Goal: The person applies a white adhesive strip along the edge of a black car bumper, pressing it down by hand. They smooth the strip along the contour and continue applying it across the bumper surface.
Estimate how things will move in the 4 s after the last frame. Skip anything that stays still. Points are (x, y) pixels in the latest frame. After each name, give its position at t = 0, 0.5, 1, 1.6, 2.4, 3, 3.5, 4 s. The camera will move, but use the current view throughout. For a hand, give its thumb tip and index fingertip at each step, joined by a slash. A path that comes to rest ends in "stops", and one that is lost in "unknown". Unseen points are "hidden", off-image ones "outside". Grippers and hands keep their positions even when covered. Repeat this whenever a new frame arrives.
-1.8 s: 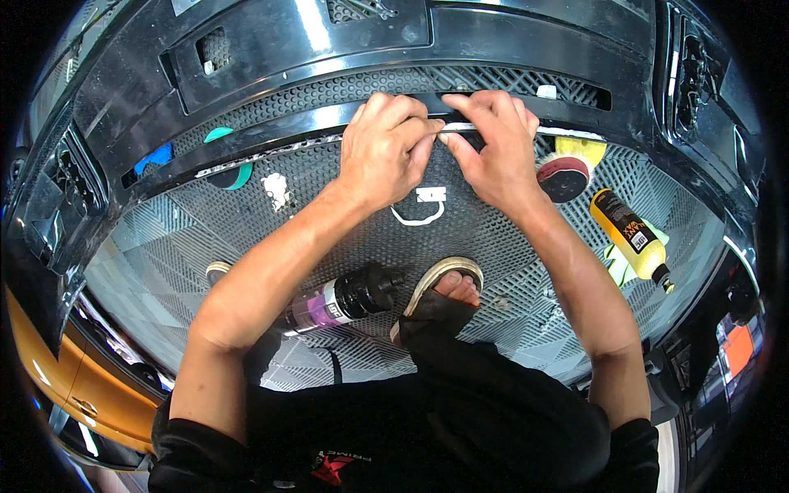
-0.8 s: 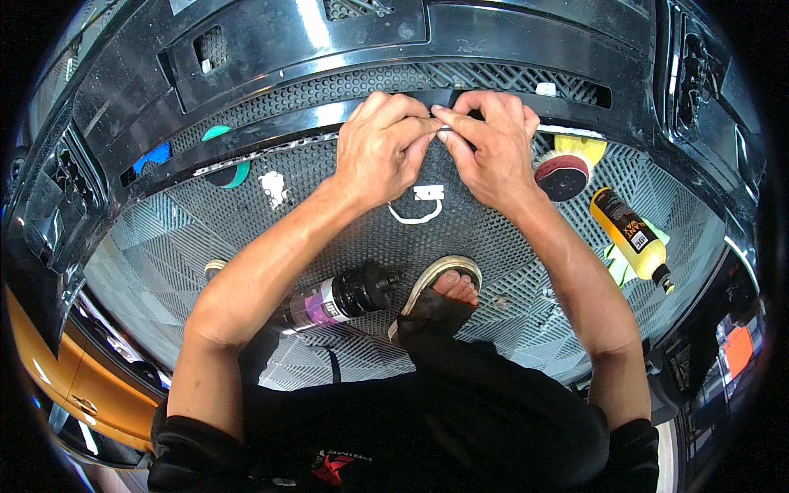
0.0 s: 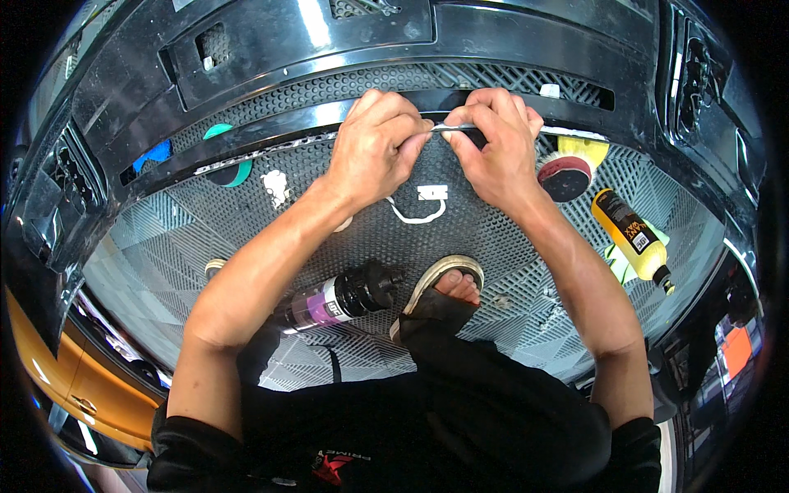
white adhesive strip: (439, 128) (439, 132) (441, 128) (460, 126) (458, 127) (448, 126) (449, 132) (459, 127)
left hand: (420, 138)/(425, 128) (426, 143)/(424, 132) (433, 141)/(444, 107) (445, 139)/(448, 128) (439, 139)/(444, 131) (434, 137)/(445, 104) (443, 157)/(436, 144) (447, 144)/(459, 113)
right hand: (451, 137)/(449, 120) (446, 138)/(444, 128) (448, 140)/(451, 132) (466, 144)/(458, 109) (467, 140)/(460, 115) (464, 137)/(460, 126) (465, 137)/(461, 118) (467, 135)/(469, 127)

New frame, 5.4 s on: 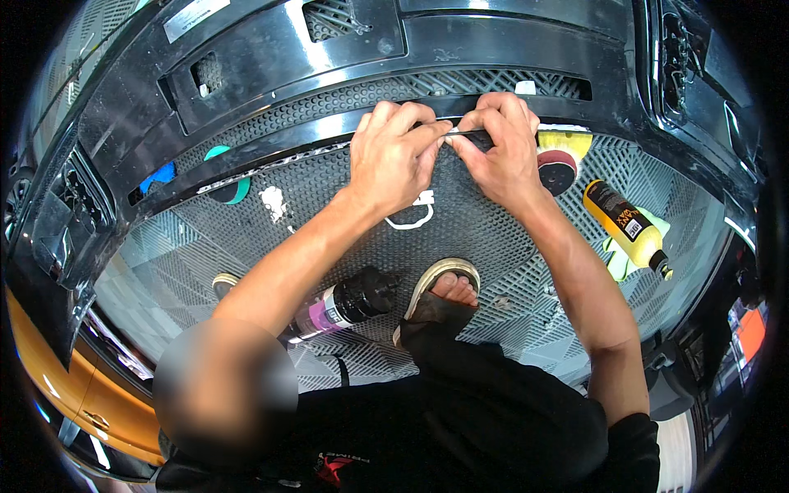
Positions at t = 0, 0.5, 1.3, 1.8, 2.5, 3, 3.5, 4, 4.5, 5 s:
white adhesive strip: (446, 134) (448, 128) (450, 129) (445, 129) (447, 131) (449, 127) (440, 127) (445, 128) (447, 131) (466, 125)
left hand: (435, 143)/(445, 127) (432, 143)/(444, 133) (440, 139)/(443, 130) (436, 138)/(437, 128) (436, 138)/(439, 128) (439, 140)/(440, 126) (429, 147)/(435, 120) (432, 140)/(431, 129) (441, 156)/(425, 137) (455, 147)/(461, 113)
right hand: (454, 143)/(457, 124) (455, 137)/(456, 125) (454, 138)/(453, 123) (453, 137)/(455, 122) (455, 139)/(455, 132) (457, 142)/(455, 121) (449, 142)/(444, 124) (457, 147)/(456, 121) (479, 139)/(477, 104) (473, 134)/(471, 119)

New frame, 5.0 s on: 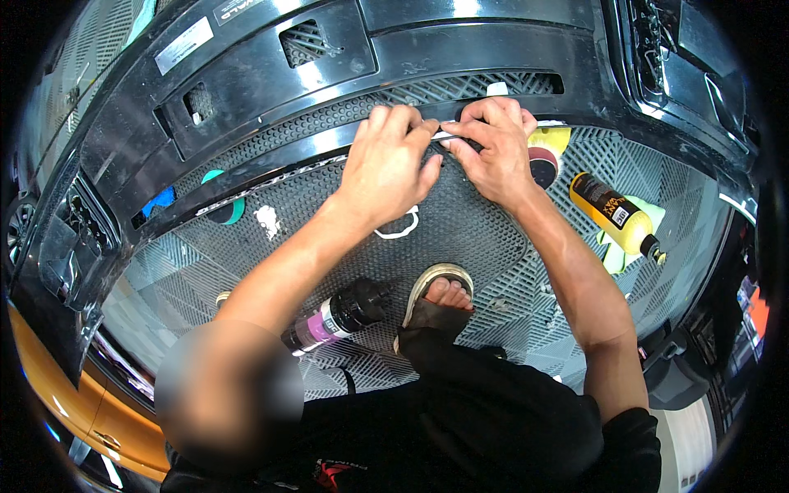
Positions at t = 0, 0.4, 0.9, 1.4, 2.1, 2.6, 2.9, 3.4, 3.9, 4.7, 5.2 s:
left hand: (432, 158)/(435, 124) (434, 148)/(440, 131) (435, 145)/(437, 129) (434, 147)/(437, 133) (431, 147)/(432, 123) (435, 151)/(438, 131) (435, 149)/(439, 135) (433, 148)/(435, 140) (431, 149)/(436, 136) (432, 141)/(433, 133) (432, 150)/(435, 134)

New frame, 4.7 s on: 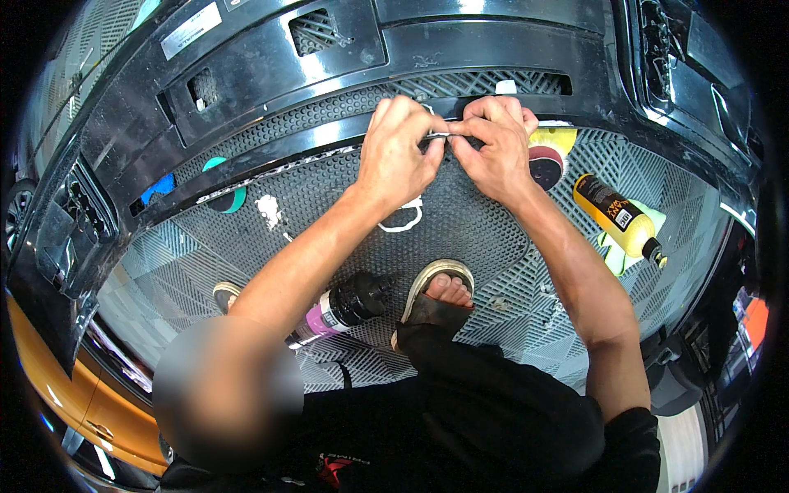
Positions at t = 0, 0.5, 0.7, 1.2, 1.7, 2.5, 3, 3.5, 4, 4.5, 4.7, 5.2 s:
white adhesive strip: (444, 134) (445, 134) (450, 133) (451, 133) (459, 147) (459, 130) (489, 123) (472, 127) (468, 127) (478, 129) stops
left hand: (440, 136)/(441, 128) (439, 145)/(443, 129) (439, 145)/(441, 133) (446, 141)/(439, 134) (444, 186)/(448, 172) (414, 170)/(406, 169) (457, 138)/(455, 116) (456, 137)/(454, 134) (457, 136)/(455, 132) (458, 142)/(465, 125) (462, 142)/(468, 130) (463, 142)/(465, 135)
right hand: (455, 140)/(447, 130) (457, 139)/(454, 135) (459, 144)/(460, 142) (452, 143)/(451, 124) (463, 149)/(458, 133) (488, 142)/(491, 115) (506, 122)/(484, 155) (471, 96)/(475, 141) (468, 118)/(478, 136) (487, 99)/(490, 146) (476, 103)/(484, 147) (472, 122)/(483, 141)

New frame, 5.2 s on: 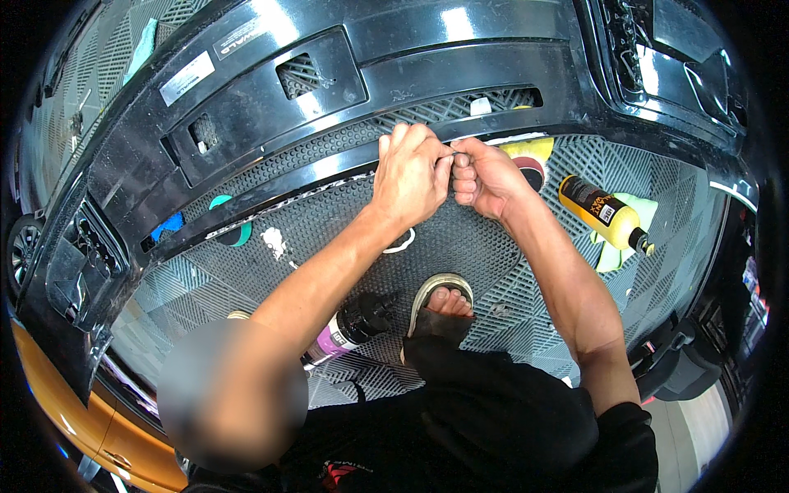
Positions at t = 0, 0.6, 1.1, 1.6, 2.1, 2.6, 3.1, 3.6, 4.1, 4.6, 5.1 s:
white adhesive strip: (455, 153) (456, 151) (450, 154) (446, 154) (453, 151) (442, 156) (451, 154) (445, 157) (439, 151) (456, 155) (470, 146)
left hand: (446, 162)/(447, 155) (441, 164)/(444, 152) (443, 165)/(441, 157) (439, 165)/(442, 147) (441, 162)/(443, 156) (441, 162)/(440, 150) (441, 163)/(445, 154) (445, 163)/(441, 155) (429, 172)/(444, 127) (445, 163)/(450, 147) (471, 169)/(477, 131)
right hand: (453, 142)/(464, 159) (462, 158)/(477, 172) (456, 161)/(446, 144) (456, 159)/(453, 152) (456, 158)/(452, 144) (456, 159)/(452, 153) (458, 157)/(456, 147) (451, 162)/(449, 152) (453, 162)/(455, 157) (467, 164)/(466, 149) (476, 160)/(472, 135)

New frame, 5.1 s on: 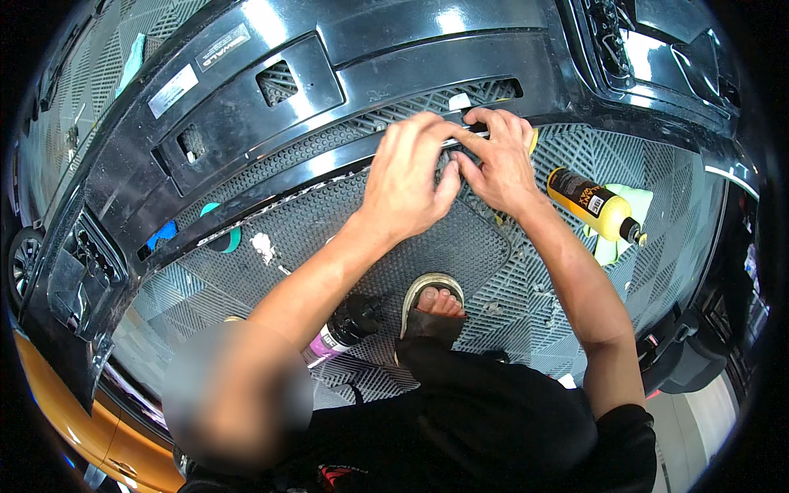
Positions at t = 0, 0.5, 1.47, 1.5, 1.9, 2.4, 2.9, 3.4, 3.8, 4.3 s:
left hand: (451, 166)/(454, 126) (441, 155)/(442, 140) (439, 161)/(438, 143) (439, 163)/(438, 144) (435, 159)/(439, 146) (436, 155)/(438, 145) (441, 158)/(446, 142) (441, 157)/(444, 146) (439, 157)/(440, 145) (439, 158)/(439, 151)
right hand: (459, 157)/(453, 132) (457, 149)/(454, 141) (456, 159)/(447, 141) (455, 160)/(447, 142) (454, 153)/(450, 146) (455, 153)/(454, 150) (456, 153)/(449, 130) (457, 152)/(451, 145) (456, 151)/(454, 147) (455, 158)/(446, 144)

